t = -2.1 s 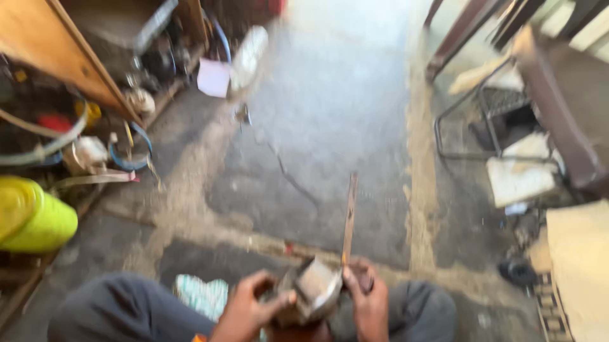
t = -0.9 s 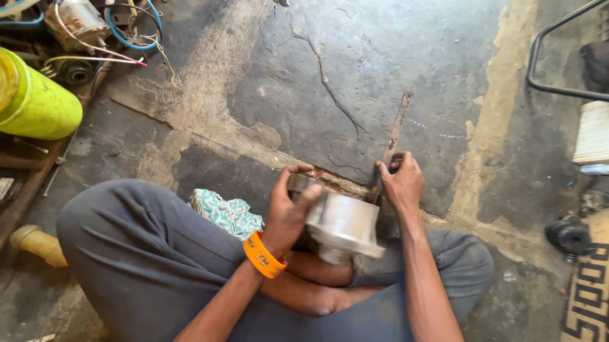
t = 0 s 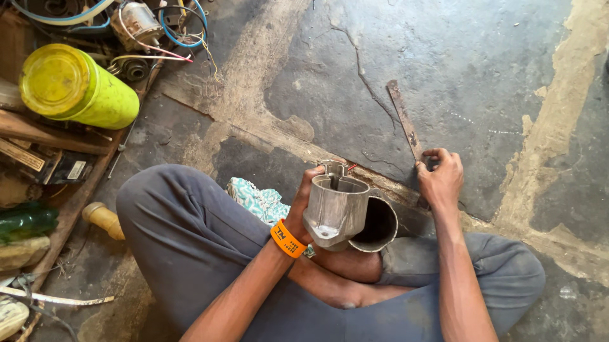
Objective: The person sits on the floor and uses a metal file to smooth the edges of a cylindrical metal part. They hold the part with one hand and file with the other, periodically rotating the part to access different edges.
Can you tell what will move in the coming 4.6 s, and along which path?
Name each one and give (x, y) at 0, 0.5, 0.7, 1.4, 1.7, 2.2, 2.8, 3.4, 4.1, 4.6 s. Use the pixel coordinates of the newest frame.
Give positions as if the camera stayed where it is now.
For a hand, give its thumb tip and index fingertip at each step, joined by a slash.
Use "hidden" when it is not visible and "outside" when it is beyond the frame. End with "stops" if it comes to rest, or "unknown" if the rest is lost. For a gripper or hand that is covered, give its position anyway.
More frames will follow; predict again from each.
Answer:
silver cylindrical metal housing: (336, 207) (344, 202) (347, 201) (361, 189) (365, 186) (373, 193) (372, 200) (377, 213) (389, 222) (388, 218)
long flat rusty metal file blade: (412, 138) (422, 132) (427, 135) (455, 126) (467, 146) (517, 231) (481, 296) (472, 305) (460, 314) (447, 306)
left hand: (315, 166)/(345, 174) (324, 162)/(351, 165) (326, 164)/(351, 165) (335, 153)/(354, 153) (339, 150)/(350, 148) (349, 152)/(354, 148) (347, 162)/(345, 159) (366, 175)/(352, 168) (421, 186)/(408, 173) (388, 174)/(380, 170)
right hand: (418, 162)/(427, 153) (422, 158)/(431, 149) (428, 153)/(434, 149) (469, 148)/(473, 131) (463, 140)/(473, 137) (534, 264)/(533, 265) (497, 325)/(496, 316) (493, 329)/(482, 310) (448, 316)/(451, 305) (433, 302)/(428, 277)

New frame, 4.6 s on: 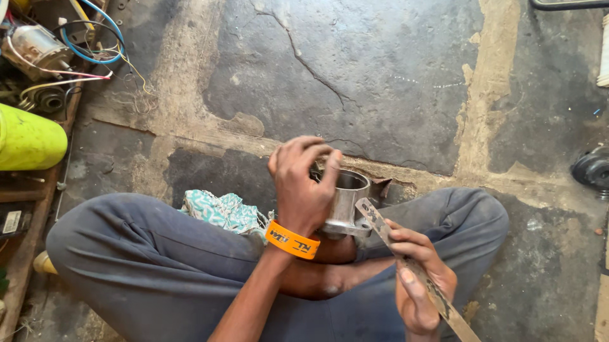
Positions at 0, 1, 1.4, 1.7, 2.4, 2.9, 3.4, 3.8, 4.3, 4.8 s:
long flat rusty metal file blade: (419, 274) (398, 276) (406, 273) (403, 273) (405, 273) (404, 269) (406, 263) (410, 265) (406, 269) (413, 257)
left hand: (337, 155)/(329, 153) (313, 153)/(313, 155) (314, 153)/(313, 154) (314, 154)/(312, 156) stops
right hand: (405, 273)/(396, 249) (386, 265)/(386, 239) (396, 264)/(394, 239) (390, 262)/(391, 237) (392, 260)/(390, 236) (392, 258)/(388, 235) (391, 250)/(386, 229) (395, 254)/(390, 232) (399, 254)/(391, 233) (394, 243)/(391, 222)

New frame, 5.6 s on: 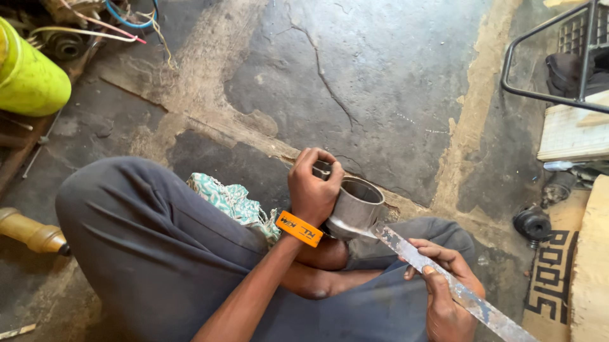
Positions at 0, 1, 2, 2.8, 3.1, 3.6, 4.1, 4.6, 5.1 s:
silver cylindrical metal housing: (352, 205) (348, 205) (353, 206) (355, 206) (355, 207) (354, 205) (354, 205) (348, 208) (341, 190)
long flat rusty metal file blade: (452, 287) (434, 302) (429, 294) (421, 295) (416, 295) (411, 294) (410, 292) (395, 278) hidden
left hand: (336, 162)/(332, 165) (342, 171)/(323, 146) (343, 164)/(325, 163) (347, 164)/(328, 162) (346, 163)/(328, 160) (346, 163)/(327, 161) (344, 163)/(327, 162) (341, 165)/(325, 163) (333, 160)/(318, 155)
right hand: (431, 265)/(423, 250) (396, 257)/(393, 246) (387, 250)/(388, 241) (382, 245)/(382, 238) (380, 247)/(379, 238) (376, 245)/(375, 236) (374, 244)/(374, 236) (375, 242)/(374, 234) (367, 206)/(364, 199)

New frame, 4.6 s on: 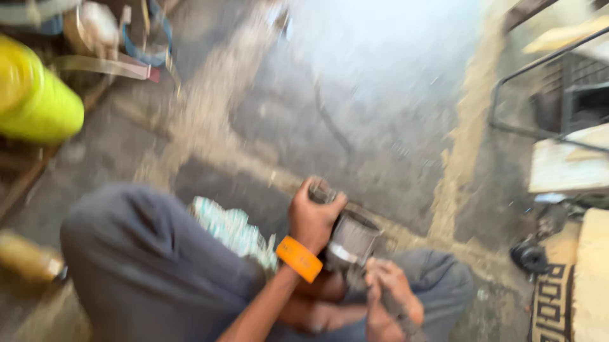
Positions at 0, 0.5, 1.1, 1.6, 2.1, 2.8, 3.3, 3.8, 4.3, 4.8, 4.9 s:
silver cylindrical metal housing: (349, 237) (341, 219) (339, 223) (347, 240) (349, 241) (354, 239) stops
long flat rusty metal file blade: (398, 312) hidden hidden (462, 335) (488, 255) (498, 281) (502, 255) (505, 262) (507, 268) (511, 262) (512, 249)
left hand: (342, 194)/(327, 192) (334, 189)/(319, 184) (341, 200)/(332, 182) (348, 223)/(313, 213) (346, 250)/(314, 233) (355, 248)/(321, 240) (355, 249)/(324, 241) (355, 257)/(322, 244) (354, 257)/(321, 240) (354, 251)/(321, 239) (354, 251)/(323, 238)
right hand: (377, 273)/(375, 265) (368, 236)/(364, 229) (377, 245)/(372, 237) (396, 286)/(398, 271) (397, 252)/(398, 241) (400, 251)/(401, 243) (400, 251)/(401, 244) (401, 251)/(403, 250) (396, 254)/(401, 253) (396, 251)/(400, 251) (398, 248)/(401, 249)

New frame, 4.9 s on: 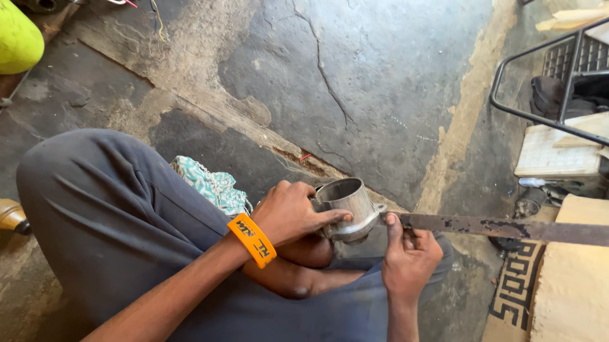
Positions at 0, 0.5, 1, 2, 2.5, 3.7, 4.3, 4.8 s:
long flat rusty metal file blade: (502, 228) (505, 232) (479, 228) (477, 258) (491, 272) (475, 271) (477, 259) (479, 257)
left hand: (346, 221)/(315, 205) (345, 227)/(312, 209) (343, 224)/(311, 208) (345, 219)/(307, 207) (345, 221)/(308, 207) (336, 231)/(330, 186) (338, 234)/(331, 194) (339, 235)/(329, 195)
right hand: (389, 220)/(391, 222) (390, 223)/(393, 228) (384, 222)/(394, 229) (378, 230)/(383, 229) (379, 229)/(387, 234) (386, 235)/(386, 229) (387, 232)/(389, 229) (385, 230)/(388, 228)

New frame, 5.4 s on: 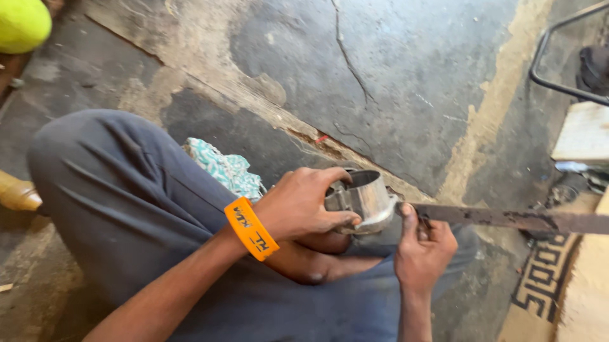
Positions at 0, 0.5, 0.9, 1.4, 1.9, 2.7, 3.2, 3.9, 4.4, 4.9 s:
long flat rusty metal file blade: (509, 219) (513, 219) (533, 228) (512, 256) (505, 262) (483, 285) (493, 279) (484, 281) (487, 279) (467, 282)
left hand: (356, 219)/(345, 179) (355, 220)/(343, 181) (347, 217)/(337, 176) (340, 210)/(334, 166) (352, 229)/(351, 175) (359, 222)/(349, 192) (358, 222)/(349, 193) (359, 223)/(349, 196) (359, 223)/(347, 192) (359, 224)/(348, 191)
right hand: (407, 212)/(410, 216) (404, 212)/(407, 213) (388, 210)/(398, 217) (383, 216)/(387, 210) (388, 227)/(390, 220) (383, 234)/(387, 232) (391, 233)/(393, 231) (388, 231)/(391, 229) (388, 232)/(390, 232) (389, 227)/(390, 229)

